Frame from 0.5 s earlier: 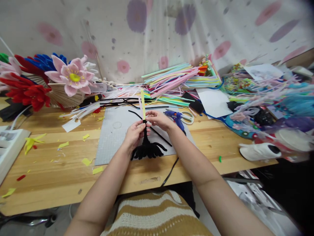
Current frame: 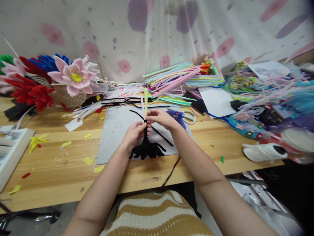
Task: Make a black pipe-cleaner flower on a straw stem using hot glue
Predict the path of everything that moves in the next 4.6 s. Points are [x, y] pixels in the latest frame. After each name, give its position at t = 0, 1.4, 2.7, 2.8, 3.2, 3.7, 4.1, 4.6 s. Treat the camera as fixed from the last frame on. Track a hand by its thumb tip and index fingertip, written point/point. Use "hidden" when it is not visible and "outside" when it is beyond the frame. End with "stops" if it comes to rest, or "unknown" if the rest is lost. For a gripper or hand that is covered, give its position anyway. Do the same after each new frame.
right hand: [146, 120]/[147, 118] [138, 121]/[138, 120] [143, 121]/[146, 122] [143, 123]/[145, 123] [146, 125]/[144, 121] [145, 120]/[147, 120] [139, 119]/[141, 116] [145, 118]/[145, 119]

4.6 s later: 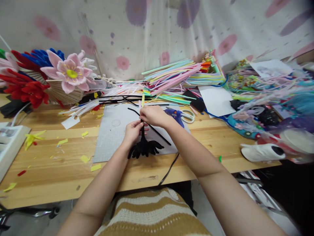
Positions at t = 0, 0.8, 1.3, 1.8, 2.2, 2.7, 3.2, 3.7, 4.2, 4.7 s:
black pipe-cleaner flower on a straw stem: [143, 138] [142, 140] [146, 138] [143, 136] [138, 136] [138, 136] [133, 137] [143, 136] [141, 134] [138, 129]
left hand: [145, 123]/[145, 122] [145, 124]/[147, 121] [148, 124]/[149, 120] [146, 121]/[144, 119] [141, 119]/[142, 119] [139, 117]/[140, 119] [140, 116]/[140, 118] [142, 115]/[142, 118] [143, 114]/[140, 117] [134, 109]/[135, 111]
right hand: [142, 117]/[142, 117] [145, 120]/[148, 121] [147, 116]/[150, 117] [141, 115]/[146, 115] [139, 114]/[145, 114] [138, 115]/[142, 114] [140, 108]/[137, 109] [135, 109]/[138, 109] [133, 108]/[135, 109] [136, 123]/[133, 124]

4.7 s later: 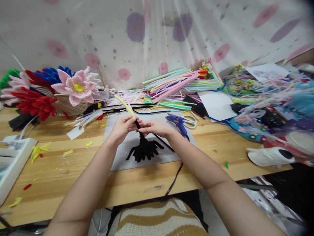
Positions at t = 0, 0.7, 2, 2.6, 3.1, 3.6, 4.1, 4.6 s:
black pipe-cleaner flower on a straw stem: [142, 138] [145, 135] [144, 138] [141, 142] [141, 141] [144, 144] [144, 144] [139, 141]
left hand: [137, 118]/[139, 119] [137, 118]/[141, 121] [144, 124]/[143, 123] [148, 130]/[148, 127] [148, 130]/[149, 128] [151, 131]/[149, 129] [151, 131]/[149, 129] [142, 129]/[141, 127]
right hand: [139, 132]/[136, 132] [141, 129]/[141, 132] [145, 132]/[144, 134] [146, 125]/[147, 127] [146, 124]/[148, 127] [148, 127]/[152, 129] [148, 126]/[151, 130] [178, 131]/[186, 135]

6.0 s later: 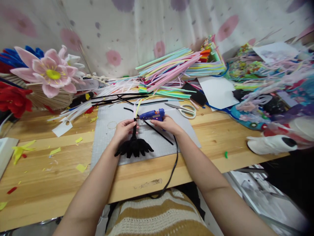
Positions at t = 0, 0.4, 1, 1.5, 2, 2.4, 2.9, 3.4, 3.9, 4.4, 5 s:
blue hot glue gun: [155, 115] [155, 115] [155, 114] [155, 114] [166, 111] [171, 109] stops
right hand: [150, 121]/[153, 124] [151, 121]/[154, 124] [151, 121]/[154, 123] [151, 121]/[153, 123] [163, 116]/[165, 120] [166, 114]/[171, 114] [143, 116]/[150, 114] [135, 118]/[143, 112] [134, 117]/[142, 115] [135, 116]/[138, 114] [133, 117]/[139, 113]

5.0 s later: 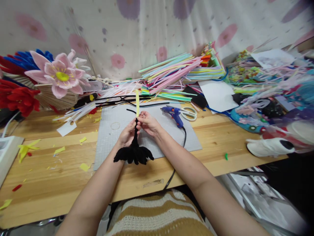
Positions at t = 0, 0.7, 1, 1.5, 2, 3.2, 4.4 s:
black pipe-cleaner flower on a straw stem: [135, 140] [133, 135] [127, 136] [132, 139] [132, 142] [133, 141] [138, 144]
long black pipe cleaner: [133, 111] [133, 111] [152, 126] [152, 107] [147, 96] [156, 91] [129, 91]
left hand: [136, 123]/[138, 118] [133, 117]/[136, 117] [134, 118]/[134, 121] [134, 123]/[139, 123] [133, 123]/[139, 124] [130, 122]/[132, 119] [144, 125]/[144, 127]
right hand: [137, 118]/[143, 115] [156, 119]/[157, 123] [154, 131]/[157, 130] [152, 121]/[153, 117] [141, 103]/[143, 105] [140, 118]/[139, 122] [136, 117]/[135, 115]

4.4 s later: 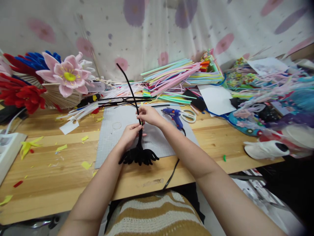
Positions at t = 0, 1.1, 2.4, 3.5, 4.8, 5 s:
blue hot glue gun: [174, 115] [174, 115] [161, 120] stops
long black pipe cleaner: [132, 92] [132, 104] [137, 107] stops
left hand: [145, 125]/[145, 127] [138, 123]/[140, 124] [145, 129]/[142, 122] stops
right hand: [137, 117]/[137, 115] [149, 120]/[149, 123] [158, 126]/[160, 129] [158, 126]/[161, 130] [158, 126]/[162, 130] [158, 124]/[161, 128]

